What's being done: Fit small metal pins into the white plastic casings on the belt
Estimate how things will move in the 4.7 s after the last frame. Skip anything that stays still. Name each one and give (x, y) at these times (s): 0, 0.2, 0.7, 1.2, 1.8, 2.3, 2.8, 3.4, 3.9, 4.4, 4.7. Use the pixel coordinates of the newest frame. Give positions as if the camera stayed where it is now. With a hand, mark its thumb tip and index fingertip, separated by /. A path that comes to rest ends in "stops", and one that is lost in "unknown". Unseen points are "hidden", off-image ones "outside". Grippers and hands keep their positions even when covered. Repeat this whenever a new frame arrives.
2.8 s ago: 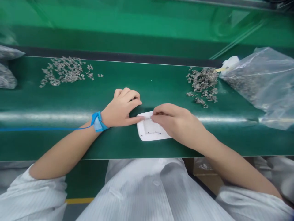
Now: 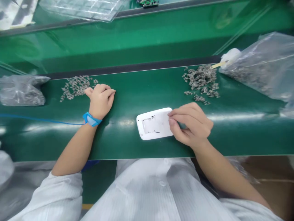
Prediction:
white plastic casing: (155, 124) (155, 124) (155, 125) (153, 124) (155, 125) (154, 126) (154, 125) (153, 126) (159, 123) (161, 124) (101, 119)
small metal pin: hidden (135, 102) (153, 117) (147, 119) (149, 119) (150, 120) (150, 120) (150, 120) hidden hidden hidden
left hand: (117, 93)/(117, 95) (133, 103)/(134, 103) (147, 121)/(155, 119) (145, 120)/(151, 119) (147, 119)/(148, 120) (147, 119)/(148, 121) (147, 120)/(148, 121) (146, 119)/(147, 122) (155, 135)/(151, 130) (153, 137)/(151, 136) (99, 134)/(98, 131)
right hand: (172, 118)/(170, 124) (170, 119)/(169, 121) (157, 122)/(154, 126) (160, 123)/(160, 127) (160, 126)/(161, 131) (161, 128)/(163, 131) (164, 128)/(160, 134) (158, 124)/(163, 132) (178, 106)/(175, 106) (188, 105)/(187, 103) (185, 108)/(185, 107)

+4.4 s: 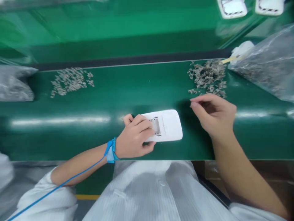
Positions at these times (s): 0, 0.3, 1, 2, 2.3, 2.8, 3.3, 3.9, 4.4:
white plastic casing: (162, 126) (95, 120) (29, 130) hidden hidden hidden hidden hidden hidden
left hand: (152, 139)/(151, 137) (94, 135)/(93, 131) (161, 74)/(159, 75) (180, 77)/(183, 78) (177, 74)/(182, 74) (179, 70)/(182, 69) (183, 67)/(182, 69) (178, 68)/(184, 67) (182, 75)/(181, 77)
right hand: (192, 105)/(191, 102) (188, 108)/(188, 107) (207, 65)/(205, 60) (251, 49)/(263, 39) (270, 36)/(267, 39) (246, 50)/(245, 46) (220, 64)/(212, 68) (244, 51)/(241, 48) (212, 77)/(211, 72)

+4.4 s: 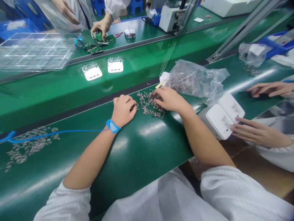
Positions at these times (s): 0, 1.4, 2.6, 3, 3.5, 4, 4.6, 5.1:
white plastic casing: (217, 121) (217, 121) (212, 120) (172, 136) (168, 142) (154, 149) (133, 147) (133, 147)
left hand: (135, 106)/(135, 106) (133, 105)/(134, 105) (143, 122)/(144, 125) (145, 123)/(146, 123) (158, 139)/(154, 138) (142, 157)/(145, 143) (121, 134)/(123, 134) (124, 136)/(124, 137)
right hand: (155, 100)/(154, 97) (148, 84)/(143, 83) (213, 126)/(212, 123) (180, 129)/(177, 125) (188, 134)/(189, 130) (144, 148)/(138, 145) (123, 131)/(120, 132) (126, 133)/(120, 135)

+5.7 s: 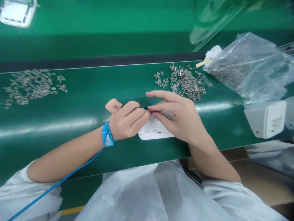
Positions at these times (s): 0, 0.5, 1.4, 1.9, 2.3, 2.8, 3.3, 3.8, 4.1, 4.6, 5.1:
white plastic casing: (157, 126) (156, 125) (156, 125) (156, 124) (156, 125) (153, 127) (153, 127) (153, 127) (153, 127) (156, 128) (148, 126)
small metal pin: (150, 112) (149, 117) (148, 120) (150, 118) (150, 119) hidden hidden hidden hidden hidden hidden
small metal pin: hidden hidden hidden hidden hidden hidden hidden (61, 92) (142, 137) (171, 131) (168, 125)
left hand: (140, 113)/(147, 116) (142, 113)/(141, 114) (145, 117)/(139, 117) (145, 116)/(139, 116) (145, 115)/(140, 117) (80, 94)/(81, 96) (44, 95)/(50, 92) (58, 93)/(62, 95) (135, 131)/(134, 133) (161, 123)/(168, 120) (152, 118)/(155, 104)
right hand: (157, 109)/(147, 112) (154, 116)/(151, 120) (154, 117)/(153, 117) (158, 121)/(152, 123) (159, 122)/(152, 124) (173, 112)/(175, 112) (168, 114)/(167, 116) (174, 113)/(175, 115) (150, 139)/(149, 138) (172, 136)/(171, 134) (173, 127)/(170, 126)

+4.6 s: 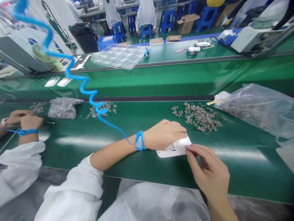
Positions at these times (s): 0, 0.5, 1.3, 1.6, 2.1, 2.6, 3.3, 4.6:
white plastic casing: (174, 145) (167, 143) (164, 141) (165, 141) (166, 141) (166, 141) (165, 140) (164, 138)
small metal pin: (186, 147) (184, 143) (164, 133) (166, 133) (168, 134) (168, 134) hidden hidden
left hand: (177, 140)/(184, 140) (170, 137)/(173, 126) (161, 134)/(157, 131) (163, 133)/(160, 130) (163, 132)/(160, 130) (163, 132)/(160, 130) (163, 134)/(160, 130) (160, 132)/(158, 126)
right hand: (187, 152)/(186, 149) (188, 145)/(185, 144) (169, 135)/(163, 135) (171, 135)/(169, 134) (173, 136)/(171, 137) (173, 136)/(169, 136) (171, 137)/(166, 139) (169, 134)/(168, 130)

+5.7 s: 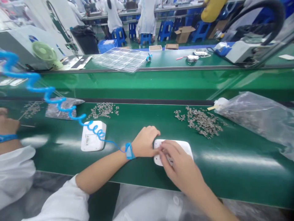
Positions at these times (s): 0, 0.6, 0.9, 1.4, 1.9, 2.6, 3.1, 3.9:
white plastic casing: (174, 153) (167, 157) (164, 156) (168, 143) (170, 140) (163, 129) (160, 130) (161, 132)
small metal pin: hidden hidden hidden (158, 120) (171, 131) (172, 127) (164, 130) (164, 130)
left hand: (162, 147)/(160, 137) (156, 149)/(154, 148) (157, 148)/(159, 144) (159, 139)/(158, 137) (158, 136)/(155, 138) (159, 139)/(158, 127) (161, 143)/(161, 135) (160, 143)/(160, 138)
right hand: (162, 151)/(160, 147) (108, 120)/(109, 118) (113, 119)/(111, 120) (159, 119)/(157, 122) (175, 131)/(173, 133) (178, 129)/(175, 130) (169, 133)/(164, 134) (169, 132)/(166, 134)

